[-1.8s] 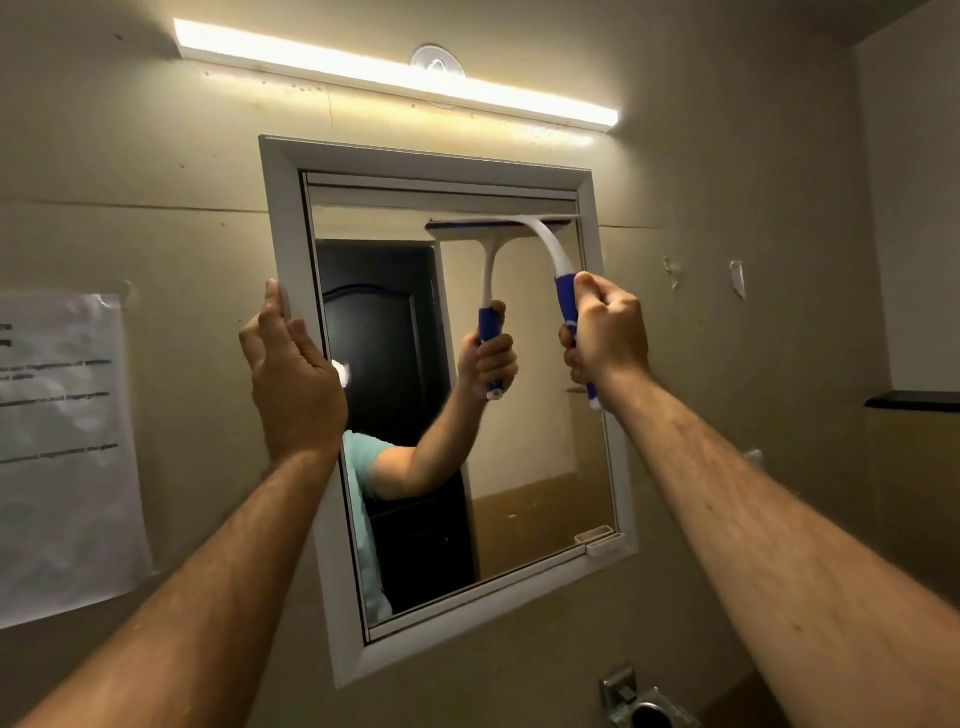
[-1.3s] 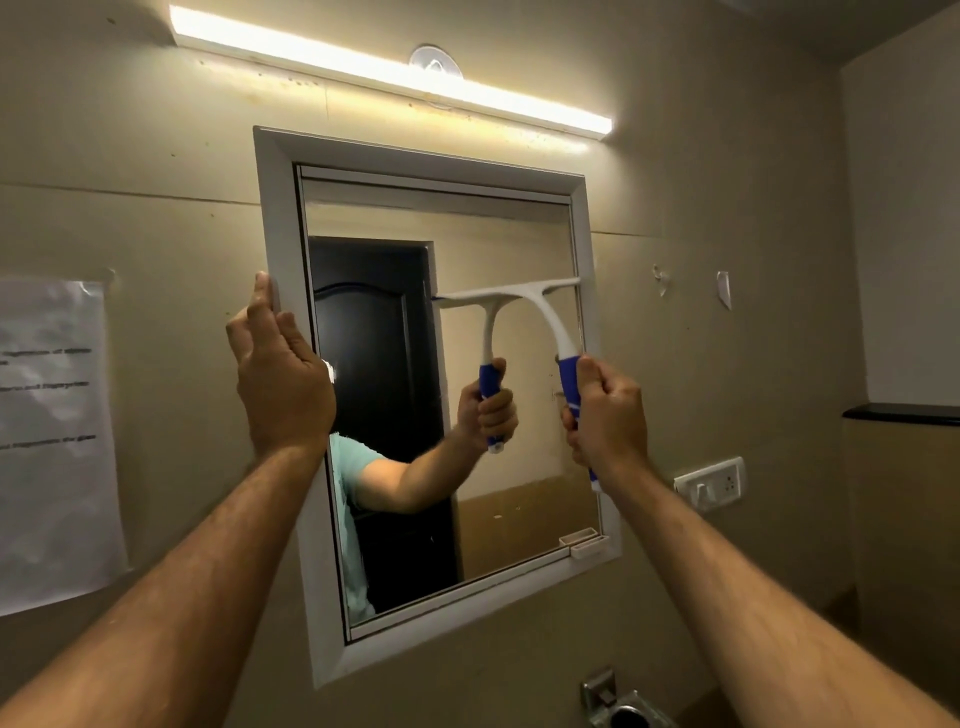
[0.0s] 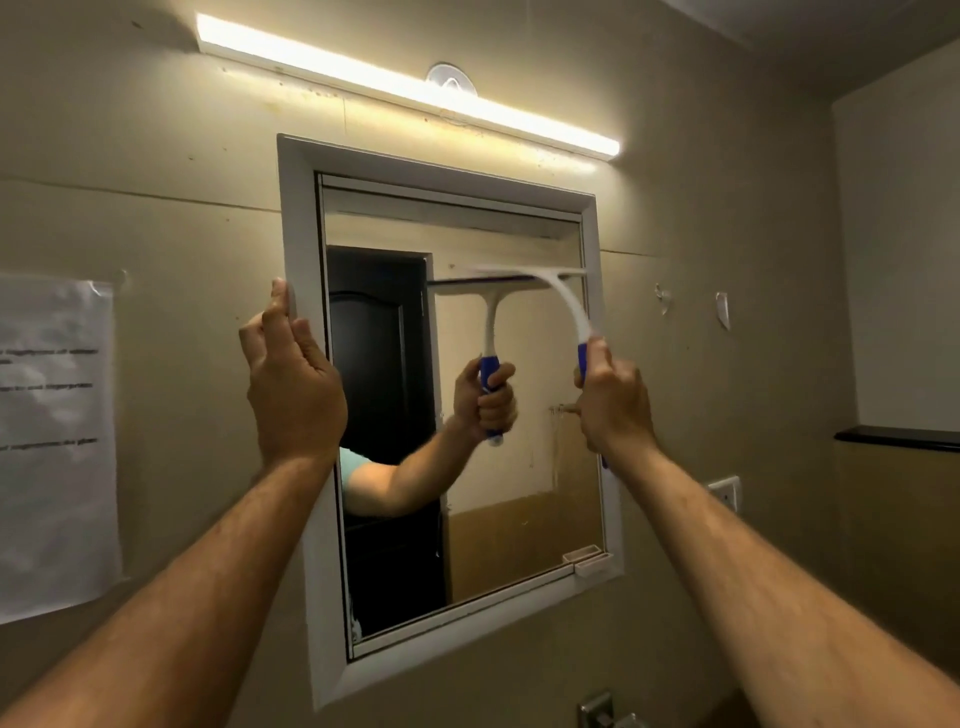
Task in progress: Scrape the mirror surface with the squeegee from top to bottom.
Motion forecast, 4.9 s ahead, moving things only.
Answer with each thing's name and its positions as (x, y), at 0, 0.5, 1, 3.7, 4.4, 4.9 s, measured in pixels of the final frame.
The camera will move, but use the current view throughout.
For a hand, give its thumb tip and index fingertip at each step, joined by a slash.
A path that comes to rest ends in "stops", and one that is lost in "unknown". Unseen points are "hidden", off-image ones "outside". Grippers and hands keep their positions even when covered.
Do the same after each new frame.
white squeegee with blue handle: (582, 326) (579, 396) (584, 433) (587, 499) (584, 532) (579, 554)
left hand: (300, 314)/(282, 276) (296, 325)/(272, 284) (294, 319)/(274, 278) (298, 336)/(266, 296) (311, 430)/(282, 390) (312, 518)/(286, 471)
right hand: (594, 331)/(567, 382) (593, 408)/(569, 453) (598, 447)/(576, 491) (605, 591)/(610, 541) (609, 626)/(610, 578) (613, 655)/(609, 603)

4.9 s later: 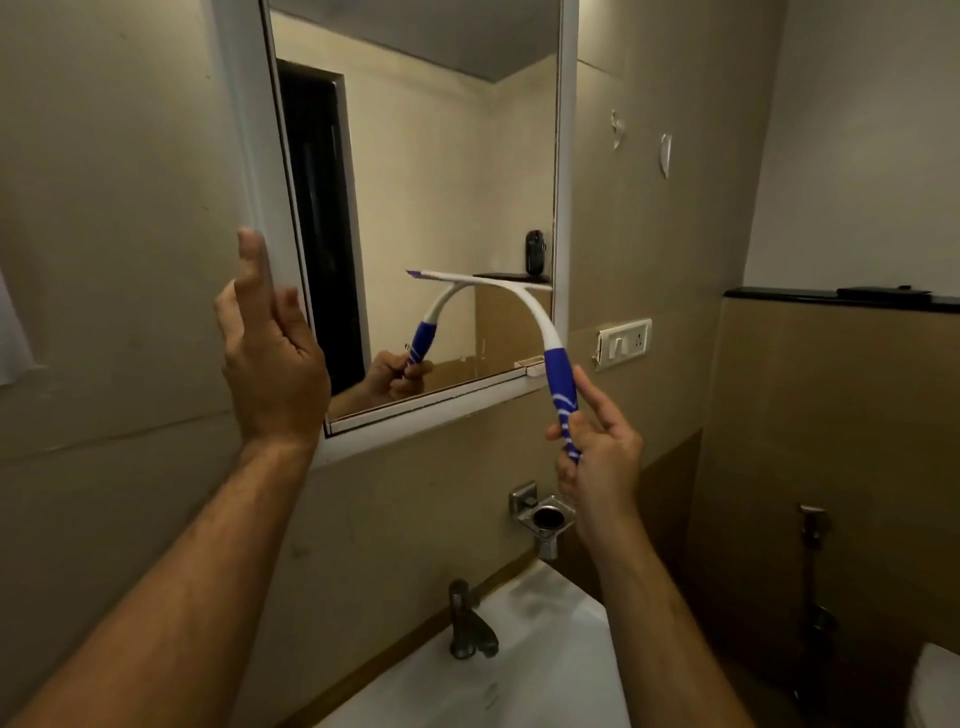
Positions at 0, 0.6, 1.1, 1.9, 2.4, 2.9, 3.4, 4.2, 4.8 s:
white squeegee with blue handle: (550, 335) (550, 301) (544, 329) (525, 369) (472, 362) (464, 375) (458, 382) (467, 444) (468, 455)
left hand: (280, 286)/(240, 233) (269, 286)/(245, 233) (271, 208)/(229, 156) (258, 215)/(226, 159) (244, 218)/(245, 207) (258, 296)/(256, 265) (255, 302)/(256, 277) (258, 309)/(264, 288) (256, 309)/(259, 287)
right hand: (575, 412)/(575, 372) (564, 364)/(572, 336) (555, 384)/(561, 346) (521, 432)/(548, 388) (480, 430)/(486, 390) (466, 439)/(472, 386) (461, 433)/(462, 389) (477, 501)/(470, 452) (482, 507)/(475, 460)

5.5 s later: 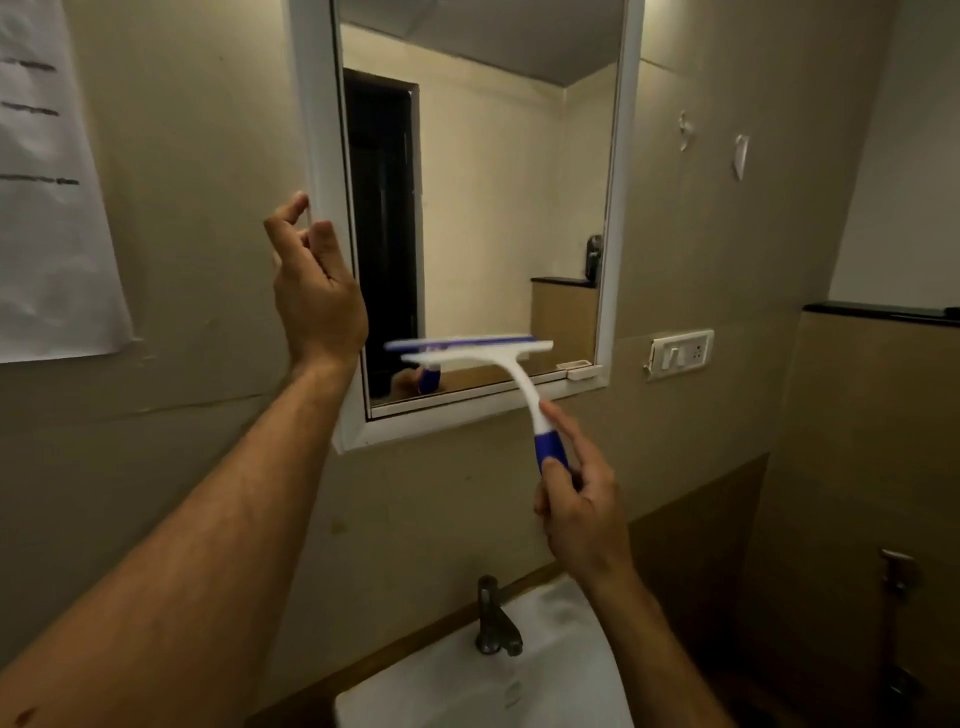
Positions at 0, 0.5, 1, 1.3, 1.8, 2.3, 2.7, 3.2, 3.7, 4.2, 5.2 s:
white squeegee with blue handle: (534, 405) (545, 432) (577, 427) (580, 353) (603, 360) (602, 363) (580, 338) (565, 289) (594, 87) (599, 117) (619, 80)
left hand: (313, 224)/(297, 207) (317, 228)/(301, 203) (315, 231)/(299, 207) (314, 231)/(298, 207) (312, 233)/(299, 215) (316, 231)/(305, 214) (321, 231)/(309, 211) (321, 234)/(305, 211) (311, 15)/outside (309, 35)/outside (511, 154)/(515, 169)
right hand: (545, 455)/(542, 403) (559, 482)/(560, 456) (584, 474)/(587, 452) (579, 404)/(600, 370) (608, 401)/(623, 371) (605, 409)/(621, 377) (583, 384)/(601, 351) (567, 349)/(580, 310) (584, 135)/(620, 90) (595, 163)/(620, 116) (615, 122)/(637, 80)

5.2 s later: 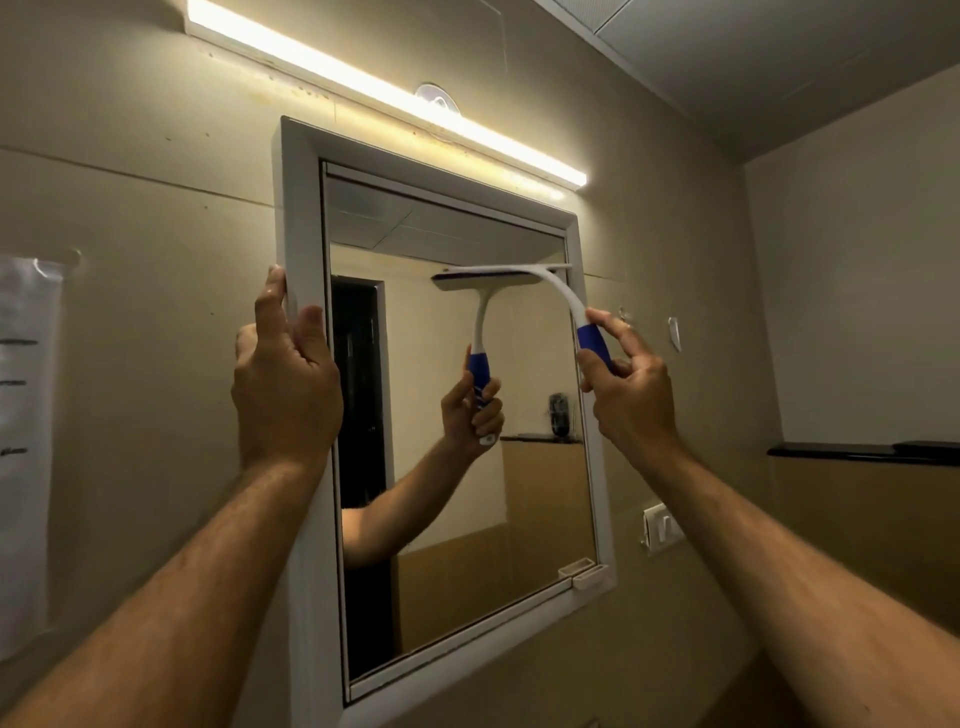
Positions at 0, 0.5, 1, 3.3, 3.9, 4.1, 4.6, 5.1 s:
white squeegee with blue handle: (579, 312) (600, 380) (597, 452) (588, 493) (596, 499) (604, 523) (589, 615) (556, 593)
left hand: (490, 374)/(496, 387) (374, 358)/(375, 340) (301, 318)/(268, 282) (281, 327)/(258, 293) (296, 334)/(272, 302) (296, 334)/(272, 303) (295, 424)/(273, 383) (296, 467)/(275, 424)
right hand: (583, 345)/(594, 311) (604, 413)/(609, 369) (604, 496)/(609, 445) (597, 550)/(600, 491) (606, 558)/(609, 502) (619, 581)/(617, 521) (601, 695)/(600, 621) (566, 676)/(567, 610)

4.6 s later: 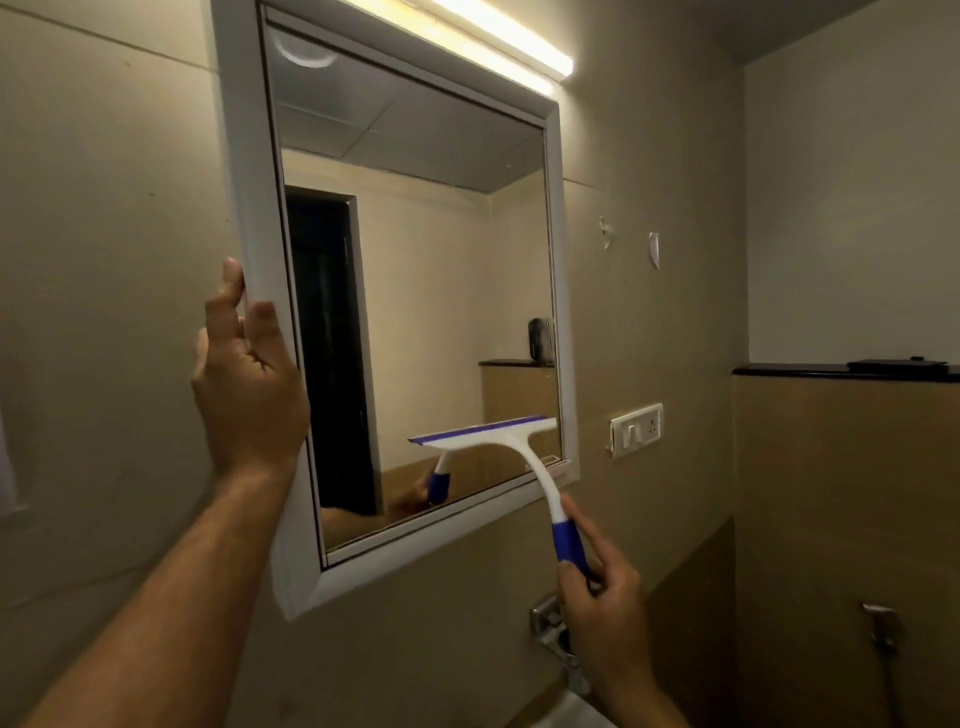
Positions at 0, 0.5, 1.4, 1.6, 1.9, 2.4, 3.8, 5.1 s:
white squeegee with blue handle: (550, 494) (520, 473) (493, 496) (506, 505) (520, 521) (554, 532) (572, 481) (506, 548)
left hand: (253, 307)/(226, 265) (258, 351)/(232, 309) (255, 370)/(236, 330) (257, 370)/(238, 327) (258, 374)/(237, 333) (260, 383)/(239, 345) (258, 393)/(240, 354) (262, 397)/(244, 356)
right hand: (557, 559)/(559, 498) (526, 542)/(529, 487) (501, 559)/(506, 506) (512, 565)/(515, 519) (530, 580)/(530, 536) (567, 579)/(560, 550) (582, 527)/(583, 500) (511, 613)/(514, 581)

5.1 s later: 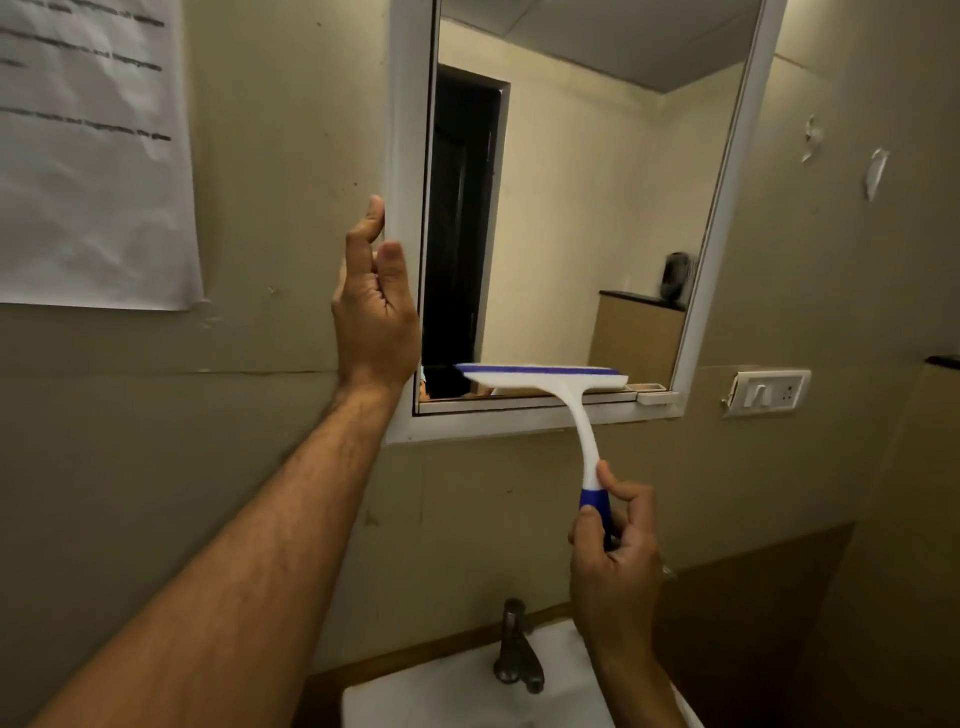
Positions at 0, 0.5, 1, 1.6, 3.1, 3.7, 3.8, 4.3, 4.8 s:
white squeegee with blue handle: (586, 447) (561, 407) (560, 404) (561, 390) (560, 393) (556, 351) (549, 398) (553, 403) (606, 385)
left hand: (389, 240)/(380, 198) (390, 239)/(383, 199) (393, 242)/(383, 200) (392, 269)/(379, 227) (391, 284)/(377, 242) (391, 285)/(382, 245) (390, 285)/(379, 246) (387, 293)/(378, 257) (390, 300)/(378, 263)
right hand: (576, 507)/(587, 476) (550, 467)/(563, 433) (552, 466)/(563, 429) (552, 446)/(568, 407) (552, 446)/(564, 409) (542, 406)/(554, 367) (532, 454)/(545, 420) (539, 462)/(548, 429) (598, 435)/(607, 406)

